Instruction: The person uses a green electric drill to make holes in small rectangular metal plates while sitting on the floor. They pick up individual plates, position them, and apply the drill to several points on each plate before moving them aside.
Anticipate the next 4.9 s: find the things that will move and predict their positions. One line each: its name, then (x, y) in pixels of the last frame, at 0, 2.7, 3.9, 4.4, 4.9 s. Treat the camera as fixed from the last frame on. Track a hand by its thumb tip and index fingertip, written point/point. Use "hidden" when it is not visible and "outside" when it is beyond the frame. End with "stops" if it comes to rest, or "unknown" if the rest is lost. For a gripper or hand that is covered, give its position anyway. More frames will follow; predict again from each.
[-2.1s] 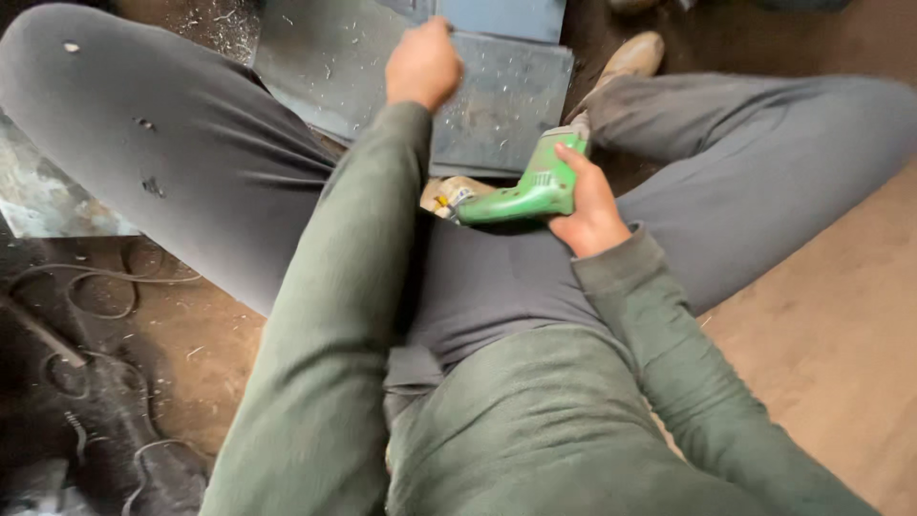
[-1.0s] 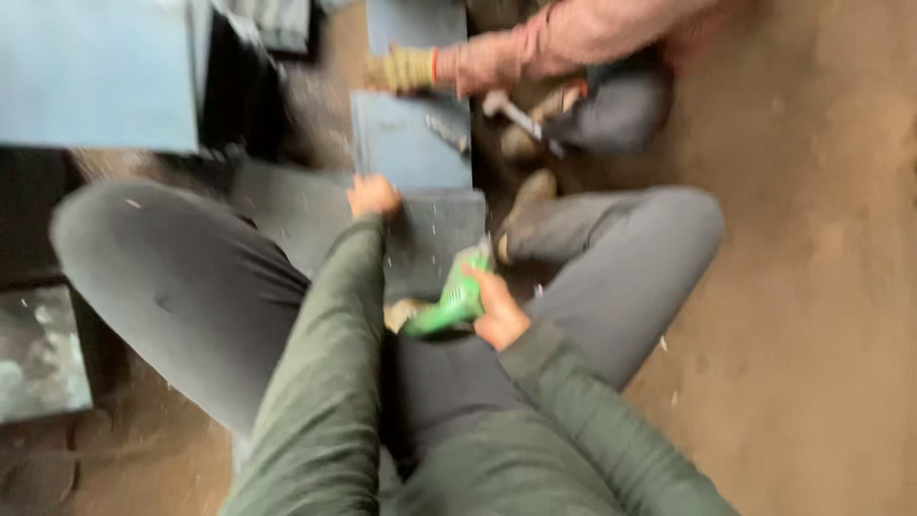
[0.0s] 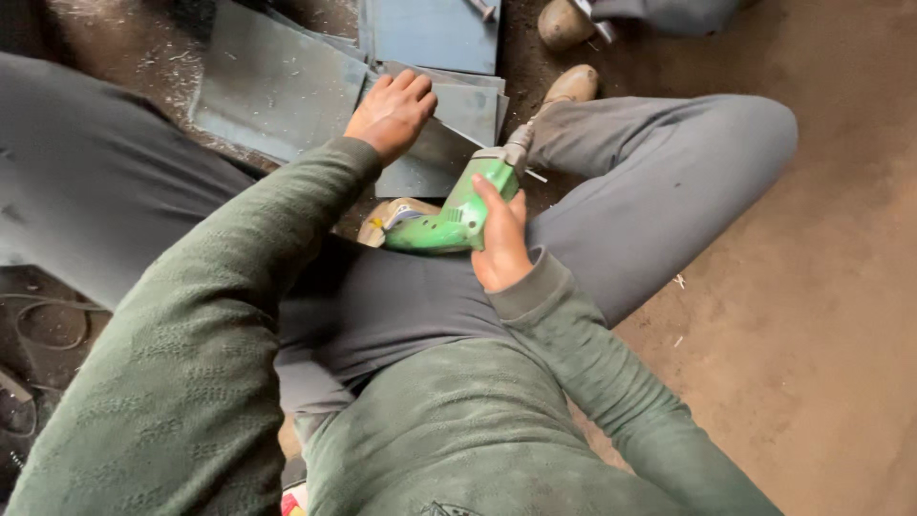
green electric drill: (467, 209) (501, 215) (490, 225) stops
rectangular metal plate with holes: (451, 132) (128, 352) (304, 380) stops
left hand: (422, 115)/(424, 111) (91, 413)/(82, 403) (242, 392)/(211, 400) (307, 402)/(336, 405) (321, 397)/(333, 408)
right hand: (478, 181)/(489, 171) (514, 183)/(501, 181) (492, 197)/(474, 195) (481, 195)/(463, 193) (488, 193)/(471, 193)

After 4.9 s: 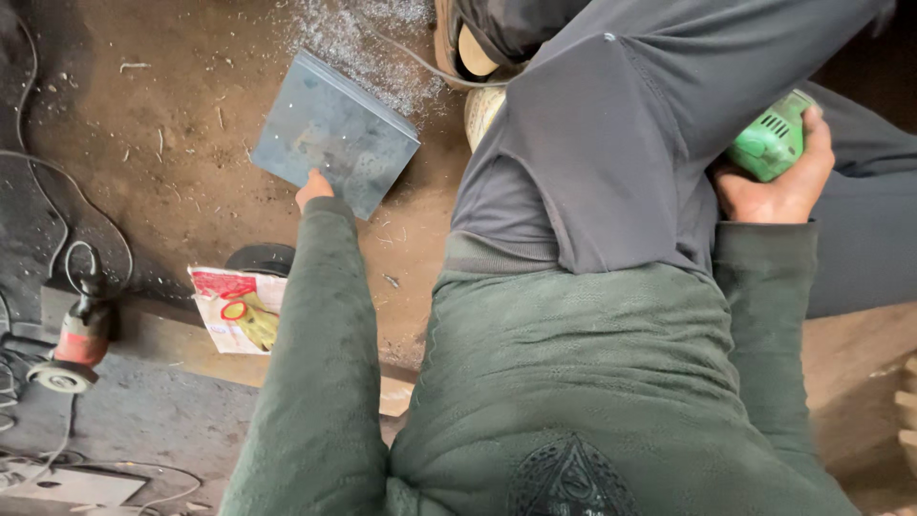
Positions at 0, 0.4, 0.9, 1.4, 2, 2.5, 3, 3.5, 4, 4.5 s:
green electric drill: (768, 140) (771, 143) (779, 132) (782, 132) (780, 132) (761, 147) (740, 163) (775, 117) stops
rectangular metal plate with holes: (334, 139) (341, 147) (343, 139) (347, 137) (352, 155) (368, 189) (366, 186) (349, 117) (347, 139) (349, 132)
left hand: (319, 165)/(319, 183) (416, 151)/(407, 132) (415, 144)/(414, 140) (426, 149)/(411, 128) (307, 71)/(276, 73) (314, 105)/(293, 106) (325, 107)/(304, 125) (362, 150)/(360, 175) (367, 156)/(370, 187) (377, 152)/(377, 186)
right hand: (819, 107)/(776, 88) (818, 110)/(780, 90) (826, 100)/(788, 83) (828, 100)/(790, 81) (826, 106)/(798, 88) (806, 124)/(782, 113) (783, 144)/(764, 136) (826, 94)/(798, 72) (815, 94)/(787, 72) (817, 92)/(791, 75)

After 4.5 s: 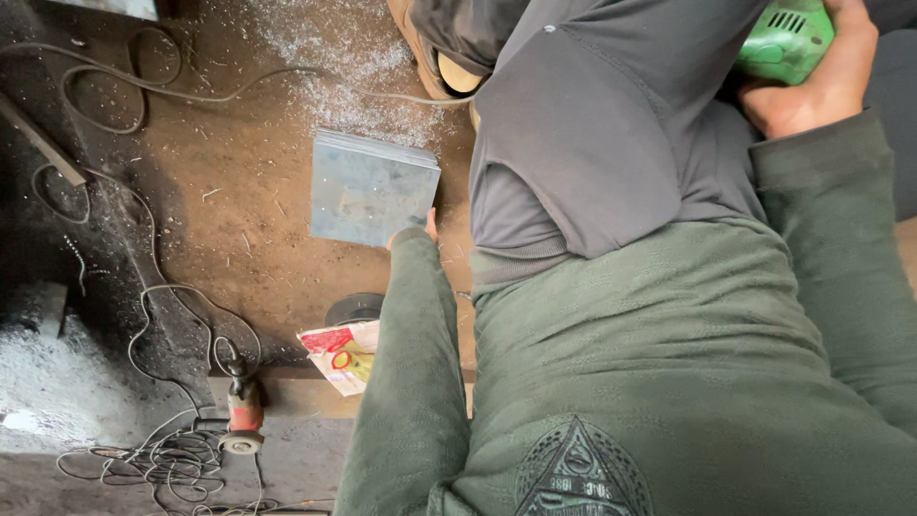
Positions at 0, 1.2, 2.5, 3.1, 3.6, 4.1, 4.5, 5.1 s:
green electric drill: (784, 34) (780, 49) (803, 40) (786, 62) (791, 56) (778, 50) (785, 59) (768, 43)
rectangular metal plate with holes: (372, 195) (370, 194) (367, 177) (372, 192) (370, 184) (384, 194) (381, 194) (386, 215)
left hand: (407, 196)/(420, 223) (413, 203)/(419, 221) (439, 168)/(423, 148) (443, 165)/(443, 165) (433, 144)/(415, 141) (325, 133)/(301, 151) (326, 138)/(301, 146) (326, 160)/(318, 172)
right hand: outside (759, 78)/(811, 9) (757, 76)/(805, 15) (756, 78)/(797, 27) (759, 80)/(796, 33) (766, 78)/(799, 36) (770, 75)/(798, 37) outside

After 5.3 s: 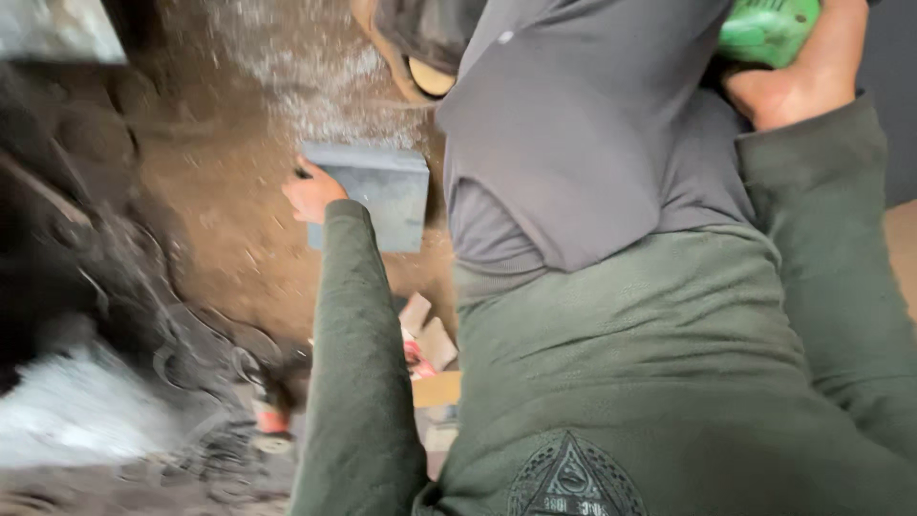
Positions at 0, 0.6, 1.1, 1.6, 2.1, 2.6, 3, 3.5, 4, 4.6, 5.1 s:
green electric drill: (767, 29) outside outside outside outside outside outside outside outside outside outside
rectangular metal plate with holes: (372, 205) (363, 210) (365, 203) (364, 214) (395, 210) (384, 201) (376, 195) (360, 173) (355, 175) (344, 188) (341, 194)
left hand: (301, 162)/(297, 180) (405, 244)/(435, 220) (401, 238)/(438, 225) (314, 155)/(303, 166) (313, 180)/(303, 196) unknown
right hand: (747, 33)/outside outside outside outside outside outside outside outside outside outside outside

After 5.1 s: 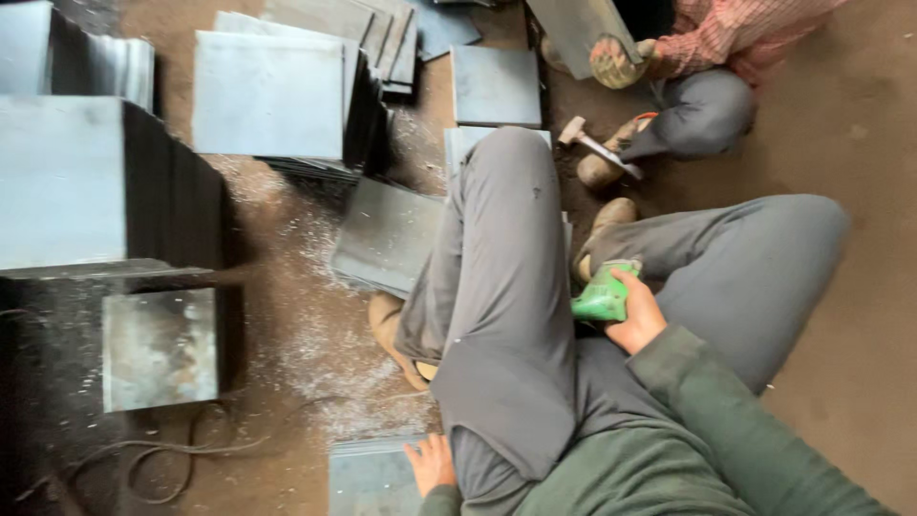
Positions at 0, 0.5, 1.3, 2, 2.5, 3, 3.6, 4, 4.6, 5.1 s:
green electric drill: (605, 294) (612, 306) (588, 334) (624, 257) (630, 257) (632, 265) (641, 261) stops
rectangular metal plate with holes: (380, 484) (388, 485) (402, 460) (410, 443) (413, 448) (416, 446) (425, 453) (424, 450) stops
left hand: (442, 444)/(439, 437) (448, 444)/(441, 428) (438, 355)/(410, 350) (430, 491)/(445, 497) (441, 486)/(454, 498) (433, 488)/(452, 497) (368, 500)/(396, 503) (375, 503)/(401, 506) (377, 499)/(401, 500) (421, 491)/(452, 492)
right hand: (614, 269)/(601, 272) (625, 282)/(609, 283) (605, 325)/(604, 304) (633, 232)/(612, 235) (633, 233)/(613, 241) (631, 247)/(616, 245) (645, 237)/(623, 243) stops

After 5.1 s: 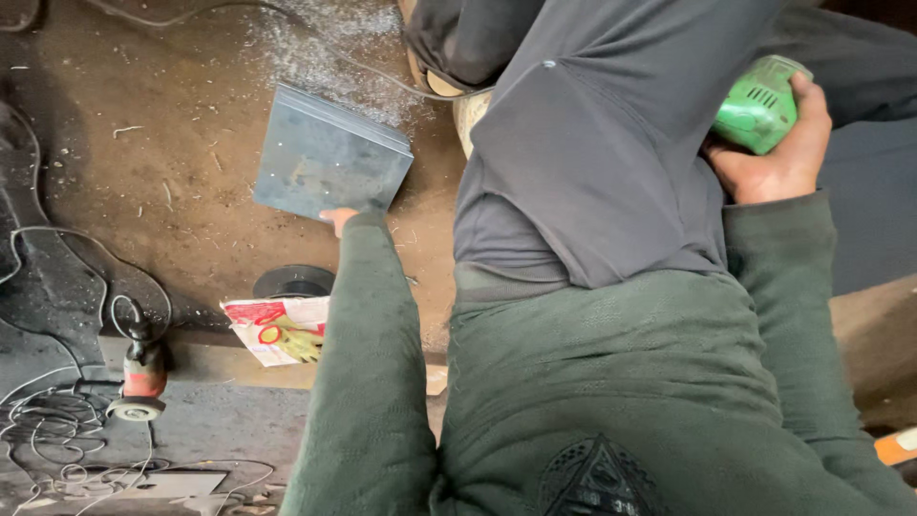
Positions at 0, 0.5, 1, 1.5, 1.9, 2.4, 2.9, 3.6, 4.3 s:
green electric drill: (757, 106) (764, 102) (764, 105) (754, 113) (748, 113) (754, 116) (746, 119) (751, 108) (793, 70)
left hand: (308, 205)/(343, 217) (315, 200)/(339, 216) (317, 93)/(257, 115) (328, 110)/(266, 99) (329, 112)/(268, 96) (406, 153)/(401, 141) (402, 153)/(400, 145) (405, 150)/(404, 145) (417, 145)/(410, 126)
right hand: (804, 76)/(754, 63) (811, 72)/(761, 55) (806, 80)/(755, 63) (802, 86)/(762, 67) (798, 89)/(761, 70) (802, 83)/(763, 68) (795, 88)/(757, 70) (804, 67)/(763, 55) (769, 88)/(817, 22)

